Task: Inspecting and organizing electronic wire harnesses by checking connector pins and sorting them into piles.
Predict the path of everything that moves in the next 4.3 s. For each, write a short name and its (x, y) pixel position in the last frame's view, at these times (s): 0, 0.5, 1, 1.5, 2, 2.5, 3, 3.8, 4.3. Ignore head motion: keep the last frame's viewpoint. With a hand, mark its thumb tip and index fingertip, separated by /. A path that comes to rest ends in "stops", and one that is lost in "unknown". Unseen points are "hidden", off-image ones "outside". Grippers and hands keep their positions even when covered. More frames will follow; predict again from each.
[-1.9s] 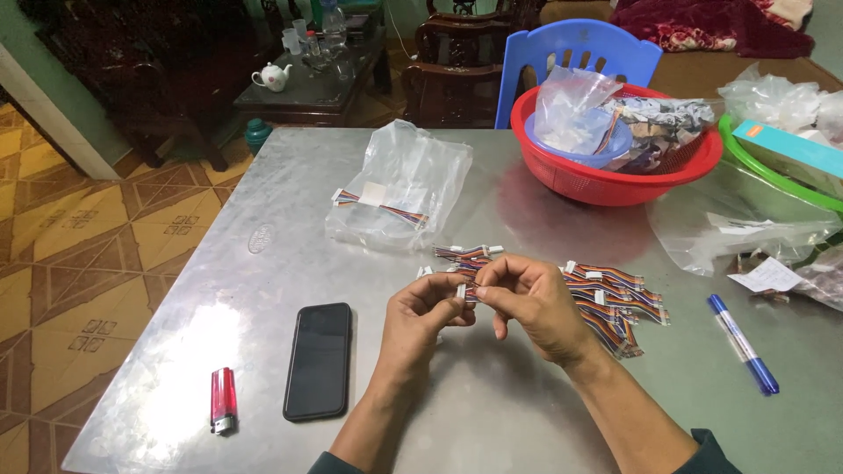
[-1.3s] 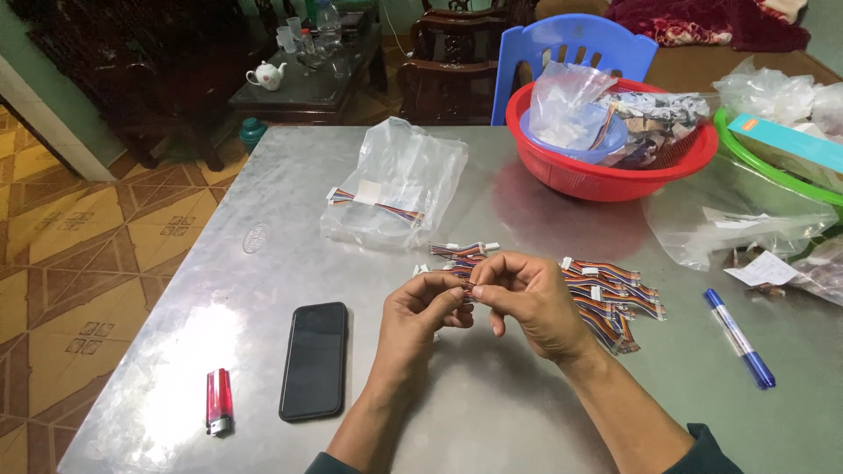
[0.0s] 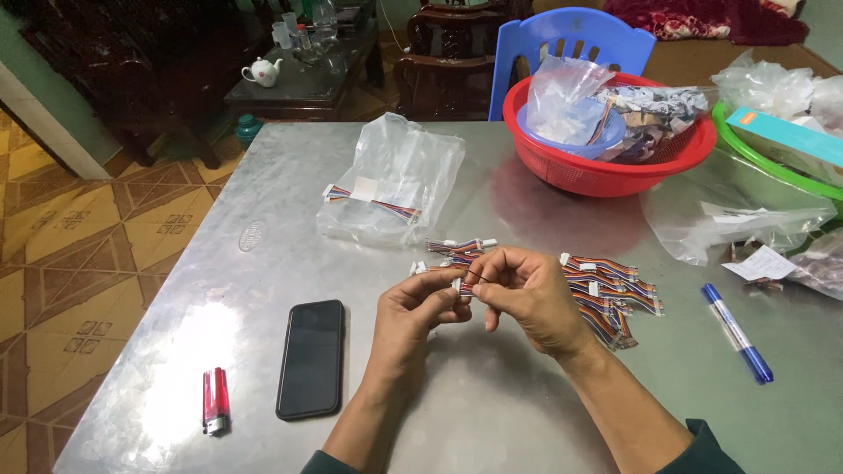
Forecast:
multicolored wire harness with white connectors: (468, 284) (465, 284) (466, 285) (467, 287) (468, 287) (469, 288) (466, 289) (553, 271) hidden
left hand: (455, 291)/(465, 275) (455, 291)/(466, 277) (455, 291)/(463, 278) (454, 286)/(464, 279) (454, 287)/(465, 276) (459, 289)/(463, 273) (459, 290)/(470, 276) (426, 273)/(433, 257) (403, 273)/(407, 252)
right hand: (472, 289)/(484, 294) (467, 287)/(477, 294) (470, 281)/(475, 289) (473, 283)/(479, 293) (475, 287)/(484, 295) (471, 292)/(482, 297) (469, 287)/(479, 296) (543, 271)/(549, 277) (514, 281)/(509, 283)

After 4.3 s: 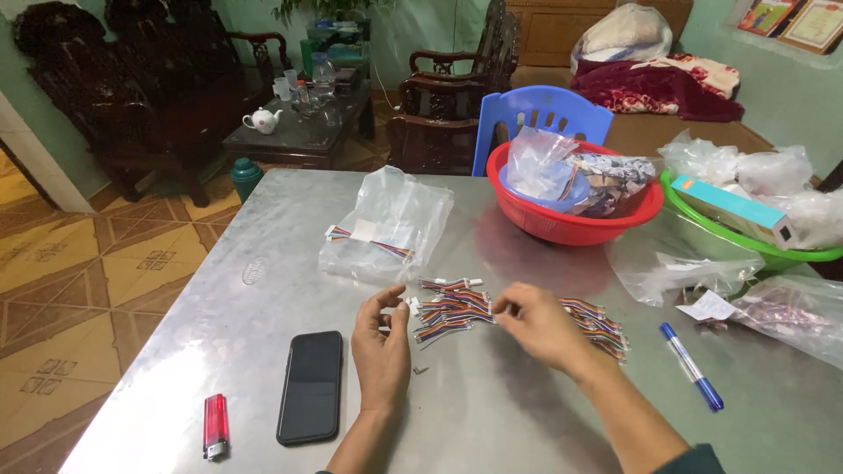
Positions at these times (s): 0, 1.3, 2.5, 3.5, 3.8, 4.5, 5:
multicolored wire harness with loose ends: (461, 312) (454, 318) (459, 308) (458, 302) (456, 302) (461, 304) (479, 298)
left hand: (401, 306)/(405, 288) (431, 317)/(440, 312) (458, 334)/(457, 343) (454, 329)/(454, 336) (446, 323)/(448, 329) (446, 326)/(450, 333) (436, 323)/(442, 323)
right hand: (499, 317)/(494, 319) (475, 326)/(477, 319) (453, 320)/(455, 331) (450, 318)/(461, 326) (452, 315)/(458, 319) (450, 317)/(453, 321) (466, 299)/(464, 298)

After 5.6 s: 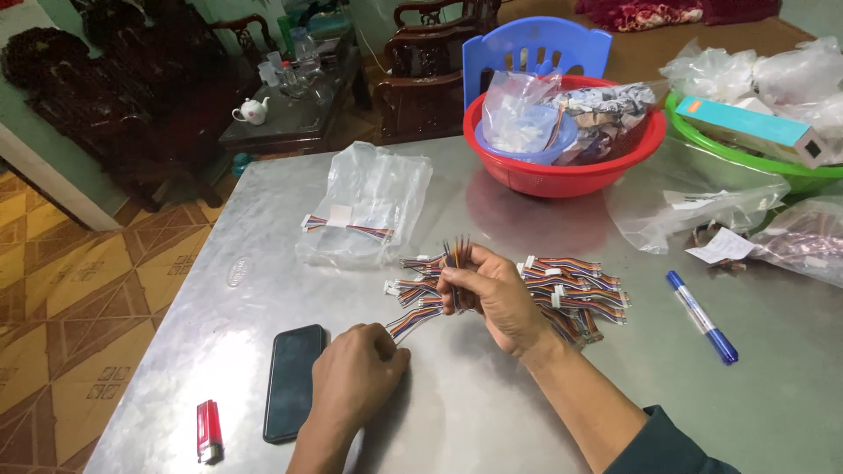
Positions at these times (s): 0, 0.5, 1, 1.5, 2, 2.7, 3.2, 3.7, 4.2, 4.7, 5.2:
multicolored wire harness with loose ends: (460, 269) (453, 277) (441, 287) (443, 290) (445, 293) (444, 294) (436, 297) stops
small white connector housing: hidden (426, 304) (411, 296) (410, 299) (413, 296) (418, 300) stops
left hand: (396, 356)/(388, 365) (434, 310)/(434, 292) (406, 302)/(411, 290) (407, 297)/(413, 287) (408, 303)/(412, 282) (417, 306)/(418, 283) (421, 310)/(417, 291) (419, 301)/(419, 293) (421, 312)/(420, 285) stops
right hand: (442, 271)/(444, 270) (437, 286)/(446, 284) (436, 293)/(444, 297) (428, 305)/(427, 292) (423, 309)/(427, 301) (424, 311)/(433, 307) (424, 314)/(426, 309) (423, 304)/(424, 295) (428, 305)/(434, 299) (426, 307)/(437, 304) (423, 306)/(429, 303)

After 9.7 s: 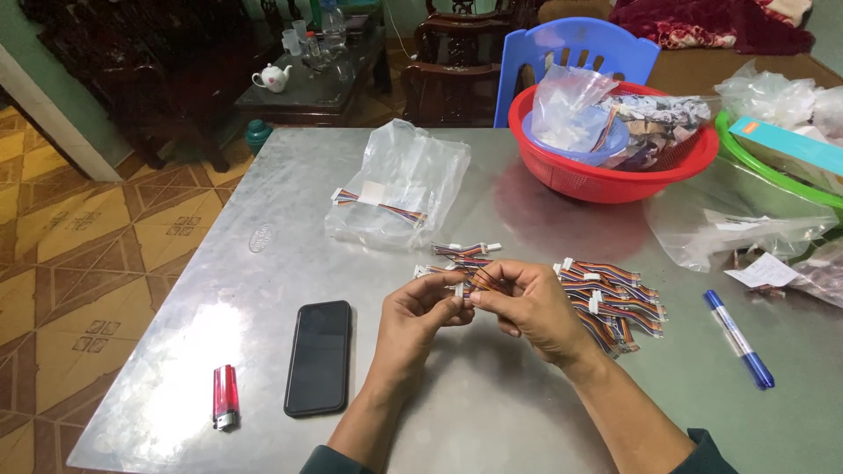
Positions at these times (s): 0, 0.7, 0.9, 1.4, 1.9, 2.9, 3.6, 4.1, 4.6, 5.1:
right hand: (465, 297)/(470, 292) (478, 284)/(479, 290) (480, 289)/(483, 294) (478, 290)/(481, 294) (477, 290)/(481, 297) (471, 289)/(479, 288) (472, 286)/(477, 285) (468, 292)/(476, 292) (453, 296)/(460, 292) (465, 292)/(469, 288)

